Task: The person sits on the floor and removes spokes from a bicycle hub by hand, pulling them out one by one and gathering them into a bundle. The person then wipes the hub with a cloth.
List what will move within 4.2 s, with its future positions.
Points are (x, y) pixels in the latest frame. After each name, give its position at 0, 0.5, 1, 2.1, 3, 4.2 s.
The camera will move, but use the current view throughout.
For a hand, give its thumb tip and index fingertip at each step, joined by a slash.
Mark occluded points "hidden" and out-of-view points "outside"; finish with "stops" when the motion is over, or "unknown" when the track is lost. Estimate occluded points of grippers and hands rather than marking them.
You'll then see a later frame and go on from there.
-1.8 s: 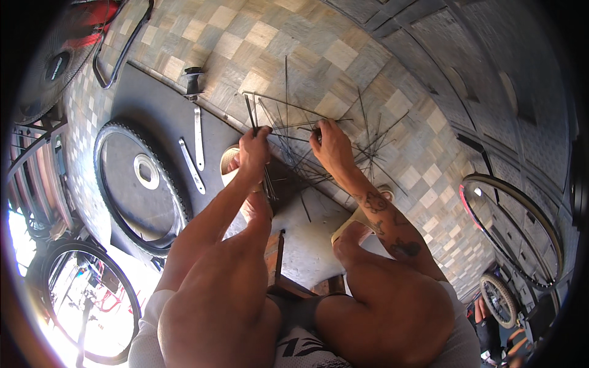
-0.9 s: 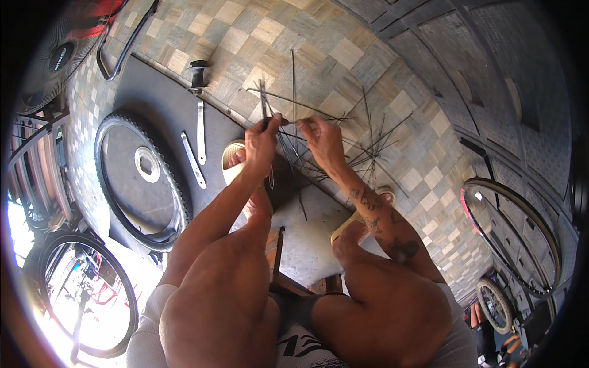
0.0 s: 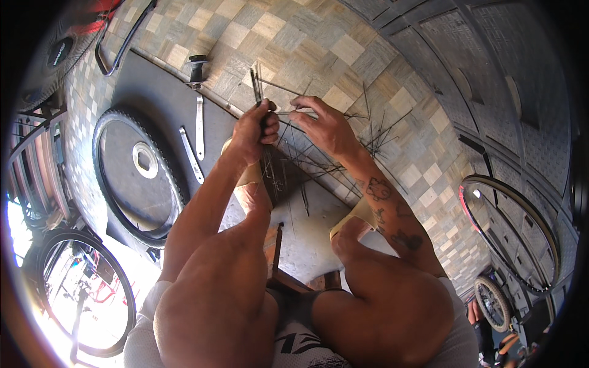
bundle of black spokes: (262, 122) (265, 125) (236, 114) (247, 118) (278, 120) (284, 120)
left hand: (264, 99)/(272, 107) (267, 99)/(277, 109) (224, 88)/(236, 96) (240, 89)/(247, 96) (284, 100)/(292, 112) (294, 107)/(300, 119)
right hand: (299, 120)/(293, 114) (300, 127)/(301, 117) (312, 170)/(310, 169) (307, 134)/(310, 127) (290, 125)/(296, 114) (380, 98)/(381, 97)

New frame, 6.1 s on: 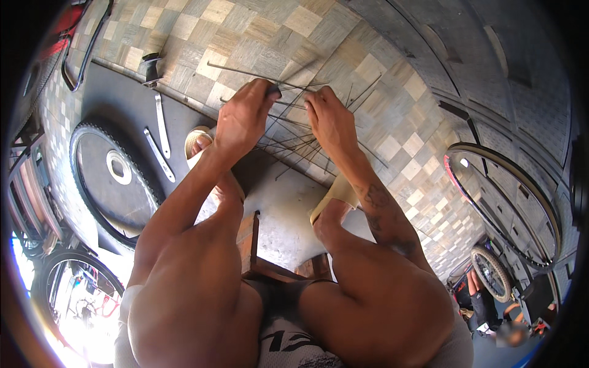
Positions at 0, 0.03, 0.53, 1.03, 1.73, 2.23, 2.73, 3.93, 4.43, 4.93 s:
bundle of black spokes: (269, 94) (275, 93) (261, 107) (257, 109) (245, 109) (277, 98) (271, 109) (257, 105) (279, 113) (276, 115)
left hand: (272, 92)/(267, 93) (276, 95)/(270, 92) (275, 106)/(270, 115) (271, 102)/(267, 115) (260, 96)/(260, 110) (281, 95)/(289, 113) (275, 103)/(278, 121) (268, 96)/(272, 110) (293, 116)/(295, 127) (290, 112)/(289, 124)
right hand: (305, 107)/(308, 98) (307, 109)/(307, 101) (343, 95)/(352, 96) (380, 84)/(383, 76) (398, 124)/(402, 118) (313, 113)/(298, 125) (353, 132)/(360, 117) (401, 146)/(401, 138) (328, 110)/(313, 110) (371, 87)/(384, 85)

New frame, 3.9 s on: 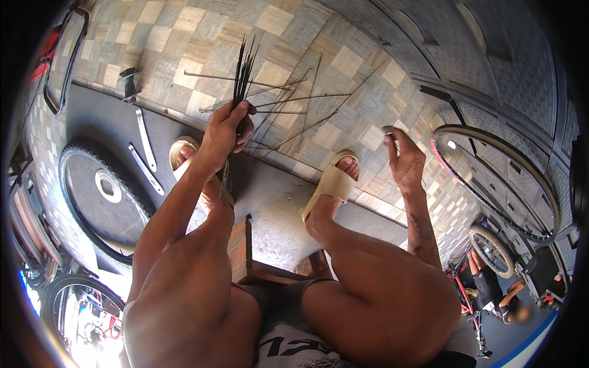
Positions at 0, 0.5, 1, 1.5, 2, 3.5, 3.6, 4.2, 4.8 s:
bundle of black spokes: (236, 112) (259, 119) (256, 121) (249, 119) (254, 120) (221, 110) (239, 114) (189, 120) (168, 119)
left hand: (245, 103)/(251, 116) (273, 120)/(276, 131) (269, 116)/(270, 128) (257, 123)/(262, 119) (271, 120)/(264, 114) (230, 98)/(238, 98) (248, 103)/(254, 110) (182, 95)/(193, 101) (163, 92)/(172, 99)
right hand: (386, 138)/(385, 130) (307, 110)/(292, 111) (349, 82)/(363, 79) (330, 80)/(336, 79) (275, 97)/(278, 100) (294, 108)/(291, 107) (281, 107)/(278, 108) (267, 92)/(263, 78) (263, 90)/(264, 79)

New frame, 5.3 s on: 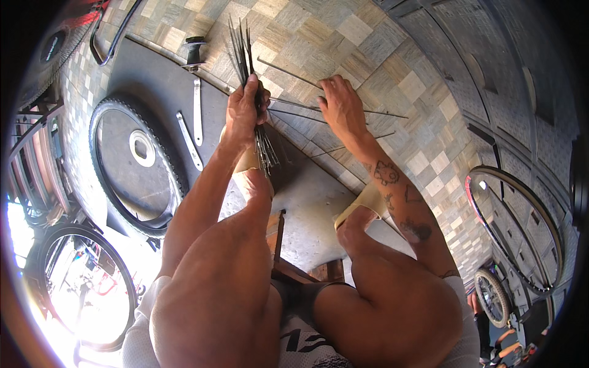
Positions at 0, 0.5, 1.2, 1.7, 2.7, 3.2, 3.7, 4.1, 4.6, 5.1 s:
bundle of black spokes: (253, 97) (265, 112) (226, 97) (264, 105) (262, 113) (110, 70) hidden (208, 232) (274, 273) (236, 313)
left hand: (255, 76)/(263, 92) (275, 82)/(282, 95) (225, 67)/(232, 76) (278, 91)/(283, 100) (269, 83)/(273, 100) (103, 58)/(129, 63) unknown
right hand: (317, 93)/(319, 84) (311, 99)/(305, 95) (327, 109)/(330, 107) (313, 127)/(304, 124) (293, 136)/(297, 124) (361, 105)/(360, 95) unknown

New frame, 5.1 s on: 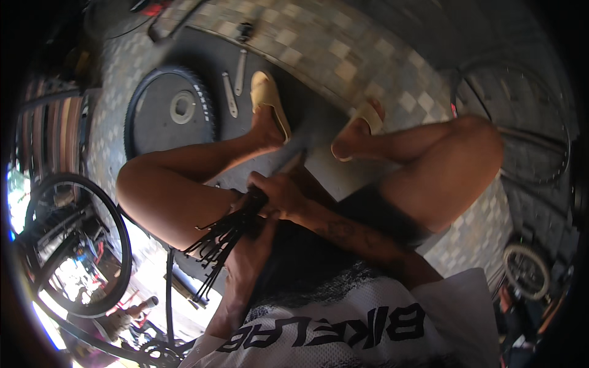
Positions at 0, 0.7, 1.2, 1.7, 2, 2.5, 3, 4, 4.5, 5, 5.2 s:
bundle of black spokes: (250, 207) (234, 193) (265, 193) (296, 193) (311, 189) (359, 136) (415, 112) (245, 126) hidden hidden hidden
left hand: (267, 210)/(253, 198) (286, 162)/(289, 169) (306, 148)/(310, 149) (322, 182)/(324, 176) (313, 174)/(318, 171) (355, 150)/(341, 130) (402, 170)/(360, 171) (254, 119)/(246, 123) (369, 6)/(359, 6) (492, 90)/(494, 83) (483, 81)/(484, 75)
right hand: (247, 209)/(250, 187) (253, 174)/(251, 166) (281, 131)/(279, 122) (225, 234)/(211, 176) (235, 241)/(217, 160) (412, 29)/(406, 78) unknown

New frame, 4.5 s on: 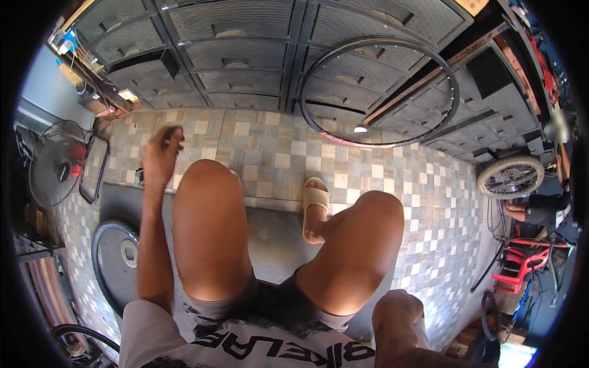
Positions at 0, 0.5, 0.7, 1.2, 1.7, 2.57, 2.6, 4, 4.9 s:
black wheel rim with red label: (379, 92) (379, 92) (383, 94) (416, 116) (428, 117) (421, 114) stops
gray plastic drawer: (331, 115) (331, 115) (331, 115) (331, 115) (331, 115) (327, 109) (327, 111) (321, 139) (321, 139)
left hand: (180, 131)/(179, 133) (260, 135)/(263, 125) (253, 134)/(254, 126) (224, 137)/(226, 132) (211, 140)/(211, 136) (254, 150)/(248, 147) (255, 147)/(248, 146) (205, 157)/(201, 155) (299, 136)/(294, 113)
right hand: (404, 359)/(394, 354) (400, 48)/(407, 29) (393, 69)/(400, 44) (466, 116)/(484, 108) (481, 123)/(494, 125) (337, 117)/(330, 119) (336, 120)/(329, 121) (310, 153)/(314, 143) (291, 138)/(316, 112)

